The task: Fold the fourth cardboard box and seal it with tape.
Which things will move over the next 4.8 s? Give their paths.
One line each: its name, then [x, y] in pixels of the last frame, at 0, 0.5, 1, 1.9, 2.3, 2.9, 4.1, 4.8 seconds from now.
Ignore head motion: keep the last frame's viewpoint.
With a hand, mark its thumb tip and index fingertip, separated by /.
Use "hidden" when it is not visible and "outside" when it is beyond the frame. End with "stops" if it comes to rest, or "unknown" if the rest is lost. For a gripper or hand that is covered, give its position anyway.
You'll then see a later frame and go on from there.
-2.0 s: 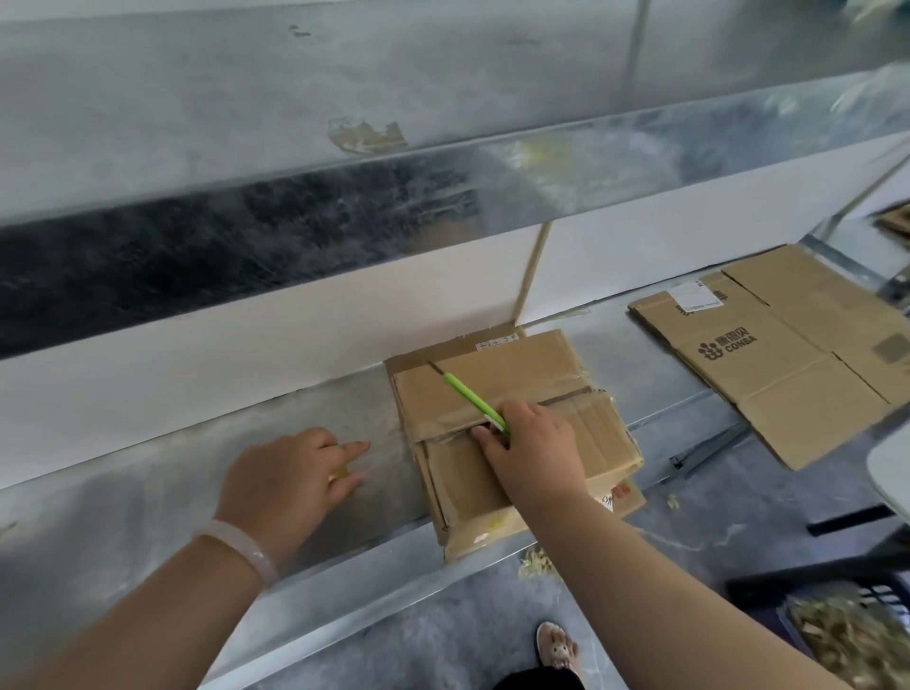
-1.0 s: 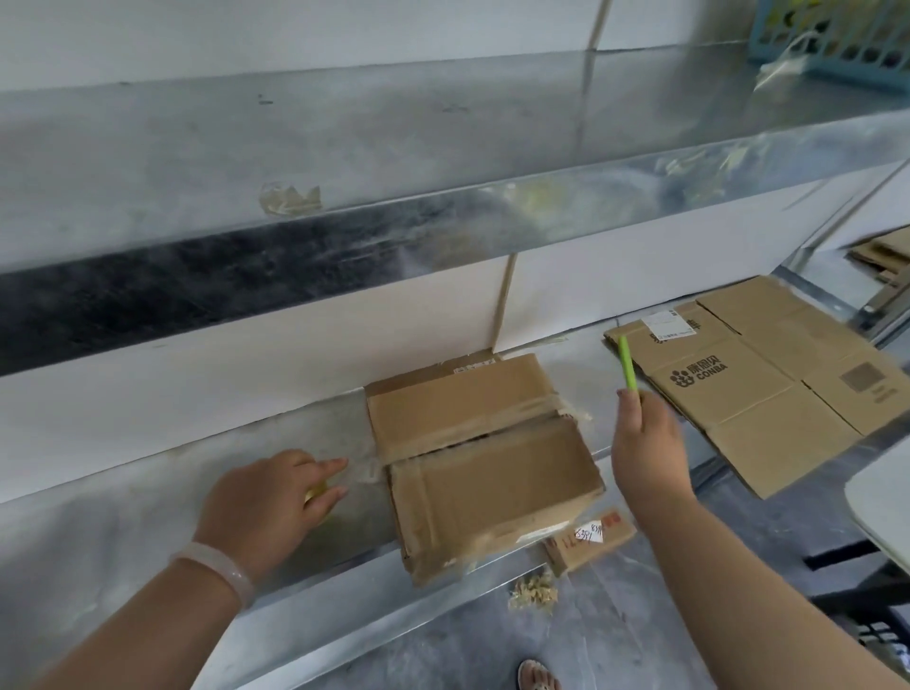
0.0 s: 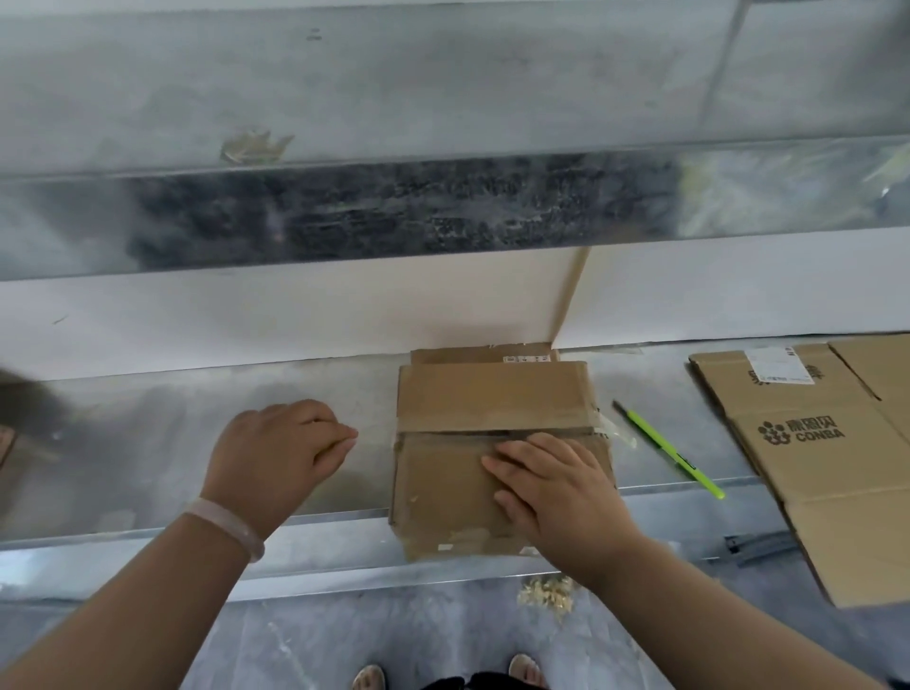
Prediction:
yellow tape roll: [332, 456] [330, 454] [326, 449] [327, 444] [326, 448] [318, 452] [307, 437] [314, 466]
left hand: [348, 430]/[346, 439] [365, 443]/[362, 435] [358, 440]/[355, 432] [353, 432]/[351, 429] [353, 437]/[351, 431] [347, 440]/[348, 431] [339, 421]/[349, 419] [343, 450]/[349, 448]
right hand: [501, 490]/[492, 464] [533, 441]/[528, 413] [533, 416]/[532, 420] [531, 452]/[523, 439] [533, 457]/[507, 428] [533, 495]/[494, 437] [525, 469]/[494, 415] [529, 493]/[491, 436]

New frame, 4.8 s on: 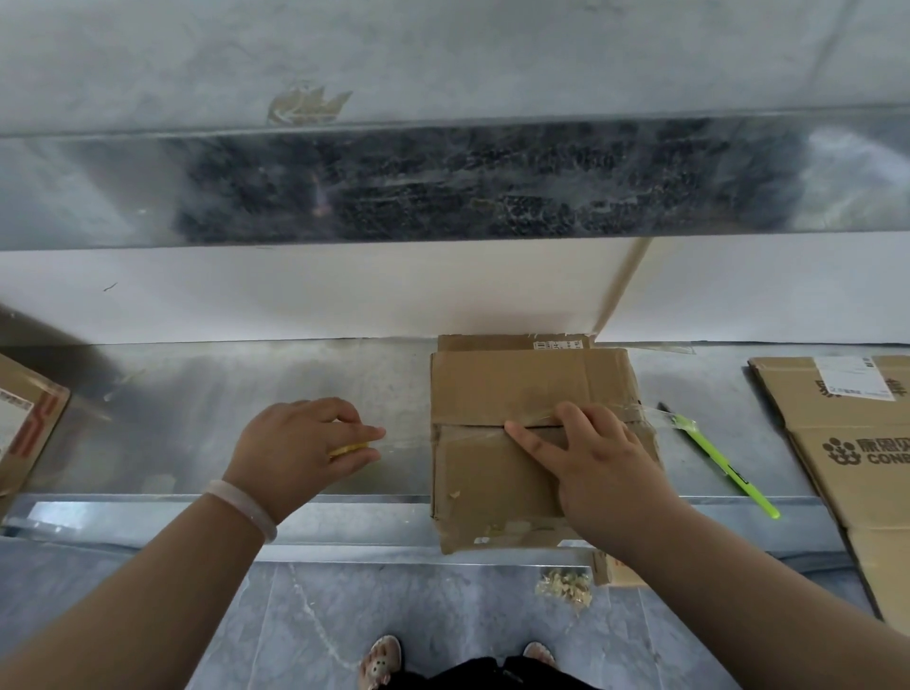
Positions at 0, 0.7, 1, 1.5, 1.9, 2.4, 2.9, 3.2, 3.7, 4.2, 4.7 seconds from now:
yellow tape roll: [347, 450] [346, 446] [342, 445] [350, 444] [350, 448] [351, 449] [353, 451] [355, 447] [358, 446] [362, 446] [376, 438]
left hand: [376, 436]/[381, 433] [373, 438]/[375, 426] [371, 438]/[372, 423] [376, 434]/[379, 425] [375, 429]/[380, 426] [380, 434]/[383, 424] [383, 431]/[387, 425] [387, 427]/[387, 422] [388, 424]/[388, 422] [391, 432]/[391, 428] [402, 431]/[403, 415]
right hand: [563, 494]/[527, 431] [569, 502]/[530, 433] [569, 494]/[531, 440] [525, 459]/[504, 409] [488, 480]/[514, 447] [470, 484]/[460, 431] [443, 463]/[441, 408] [541, 447]/[575, 380] [610, 410]/[649, 379] [477, 464]/[467, 409] [474, 467]/[470, 418]

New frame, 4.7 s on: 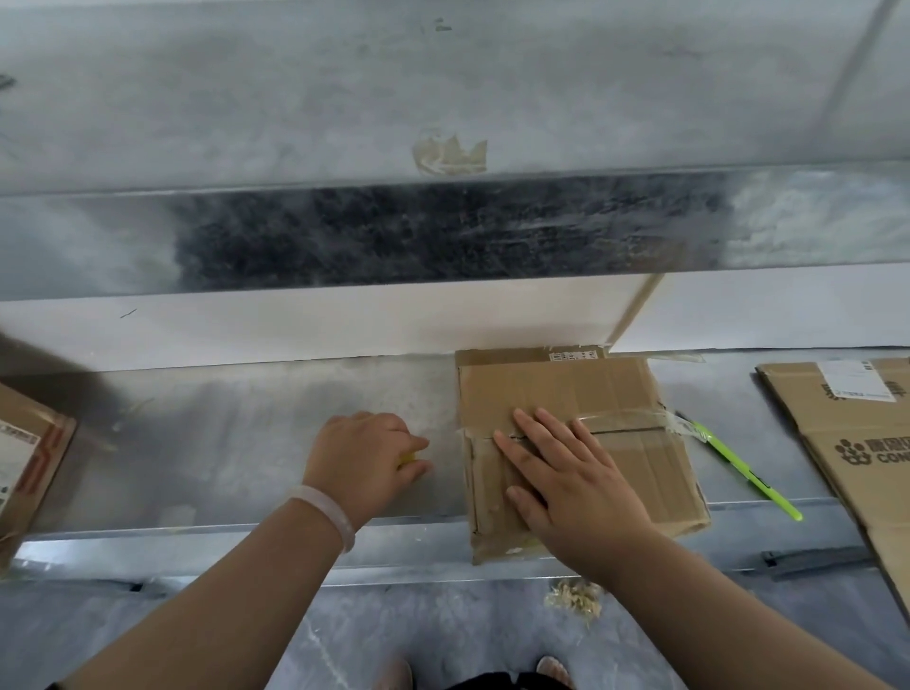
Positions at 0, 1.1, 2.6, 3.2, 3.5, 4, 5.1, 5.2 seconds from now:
green utility knife: [741, 467] [742, 460] [440, 478] [449, 472] [447, 474] [440, 472] [442, 492] [450, 510]
yellow tape roll: [407, 460] [422, 462] hidden [406, 477] [407, 478] [401, 479] [385, 473] [383, 472]
left hand: [433, 451]/[430, 434] [441, 447]/[433, 457] [435, 446]/[422, 457] [434, 439]/[425, 454] [435, 440]/[425, 456] [429, 435]/[425, 447] [420, 427]/[419, 436] [418, 424]/[415, 432]
right hand: [511, 485]/[501, 435] [749, 470]/[747, 481] [456, 545]/[456, 449] [463, 532]/[462, 446] [458, 533]/[459, 445] [444, 536]/[453, 443] [452, 543]/[449, 459] [450, 541]/[450, 473]

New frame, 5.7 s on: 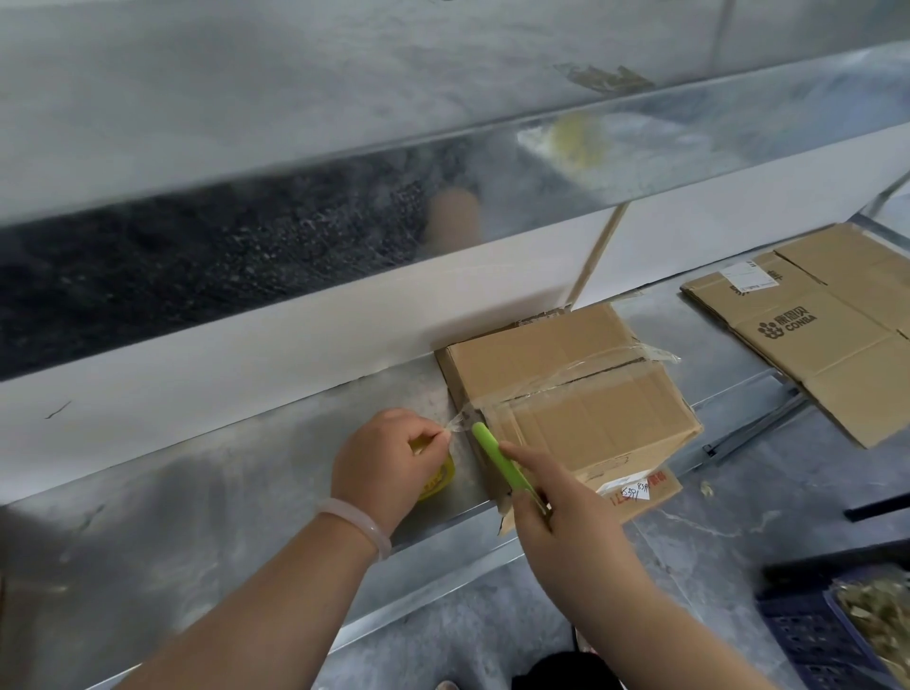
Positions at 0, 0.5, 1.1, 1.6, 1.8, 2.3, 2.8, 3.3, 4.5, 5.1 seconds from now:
brown cardboard box: [569, 398] [569, 398] [569, 398] [569, 398] [569, 398] [569, 398] [569, 398] [595, 405] [570, 417] [566, 416]
green utility knife: [505, 465] [501, 459] [493, 469] [485, 458] [506, 483] [510, 500] [739, 344] [706, 351] stops
yellow tape roll: [432, 471] [436, 470] [440, 468] [447, 471] [436, 468] [409, 435] [383, 440] [391, 444] stops
left hand: [444, 429]/[443, 434] [449, 433]/[448, 438] [453, 428]/[452, 432] [459, 432]/[458, 441] [445, 424]/[441, 432] [433, 415]/[427, 418] [405, 487]/[420, 433] [532, 429]/[481, 395] [543, 388]/[514, 408] [491, 411]/[509, 427]
right hand: [520, 491]/[492, 445] [505, 491]/[499, 459] [498, 487]/[484, 429] [523, 505]/[492, 422] [550, 530]/[510, 452] [533, 533]/[501, 474] [743, 376]/[742, 349] [720, 344]/[720, 306] [614, 356]/[624, 368] [648, 349]/[632, 375]

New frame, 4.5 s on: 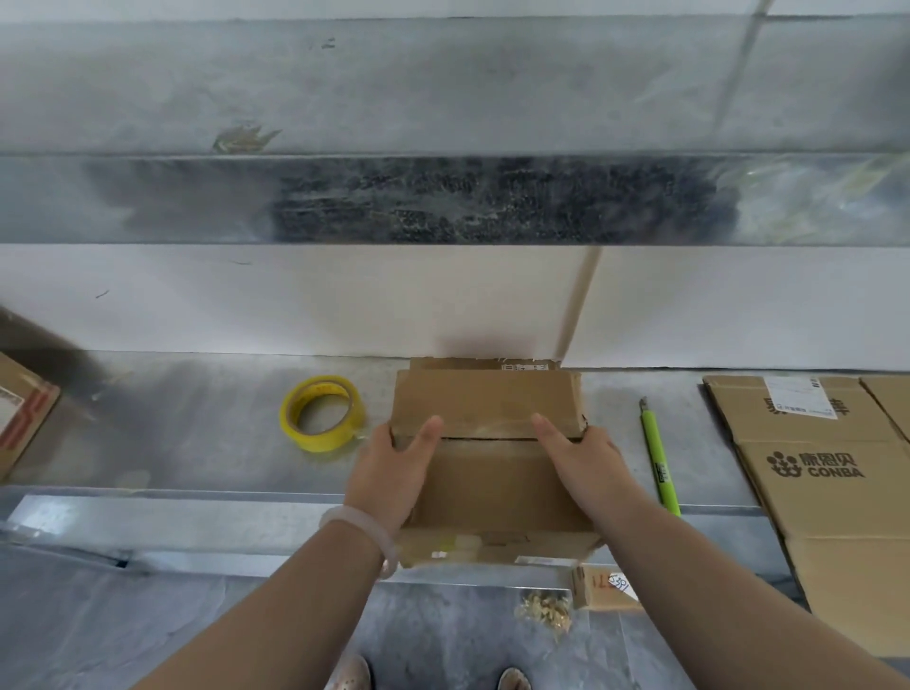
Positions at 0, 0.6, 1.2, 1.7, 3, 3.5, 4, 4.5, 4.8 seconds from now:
brown cardboard box: [492, 458] [493, 457] [495, 479] [501, 475] [515, 505] [525, 467] [522, 455] [522, 461] [523, 475]
green utility knife: [658, 458] [658, 458] [658, 458] [658, 458] [658, 458] [678, 441] [703, 418] [716, 420] [716, 420]
left hand: [437, 413]/[421, 424] [400, 418]/[413, 440] [412, 466]/[384, 421] [411, 465]/[386, 415] [472, 521]/[413, 469] [469, 464]/[431, 403] [453, 462]/[448, 401] [470, 469]/[428, 404] [465, 483]/[417, 418]
right hand: [533, 413]/[566, 434] [586, 423]/[565, 444] [574, 462]/[591, 421] [517, 357]/[499, 351] [551, 439]/[551, 402] [608, 410]/[590, 384] [663, 454]/[667, 418] [590, 385]/[566, 361] [565, 353]/[551, 326]

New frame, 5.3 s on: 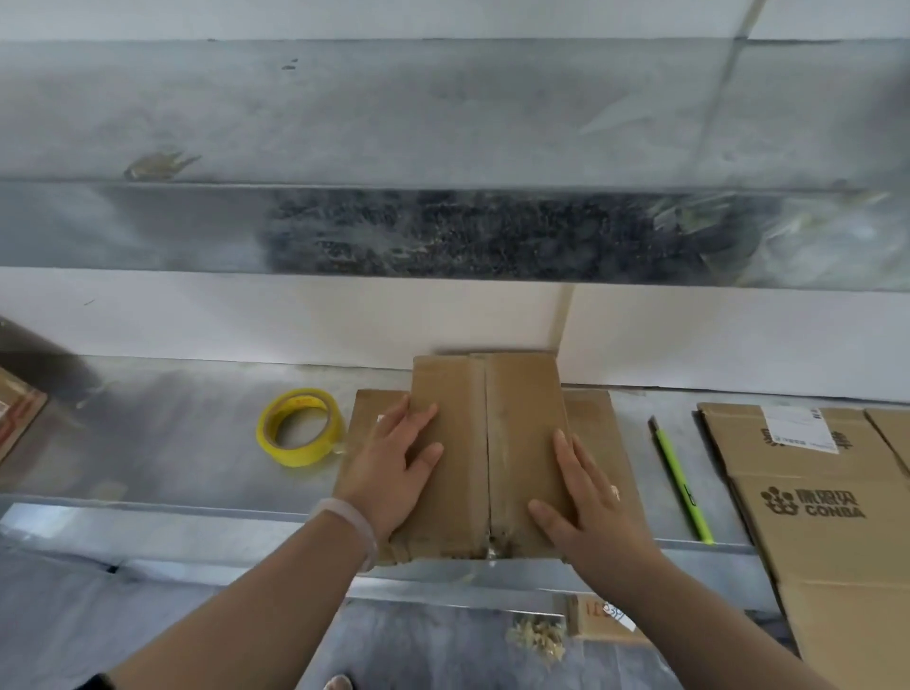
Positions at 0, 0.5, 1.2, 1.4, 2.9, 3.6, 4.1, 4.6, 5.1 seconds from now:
yellow tape roll: [300, 427] [300, 427] [300, 427] [300, 427] [405, 468] [335, 486] [323, 515] [318, 503] [301, 507]
left hand: [435, 442]/[433, 404] [485, 528]/[484, 470] [483, 557]/[490, 466] [363, 462]/[354, 411] [440, 485]/[430, 451] [327, 430]/[268, 495] [316, 464]/[274, 520] [322, 467]/[313, 483] [328, 511]/[316, 484]
right hand: [528, 498]/[555, 430] [500, 529]/[508, 467] [492, 545]/[509, 474] [491, 524]/[517, 441] [511, 450]/[514, 467] [579, 446]/[582, 463] [645, 493]/[646, 512] [675, 494]/[673, 511] [664, 516]/[665, 529]

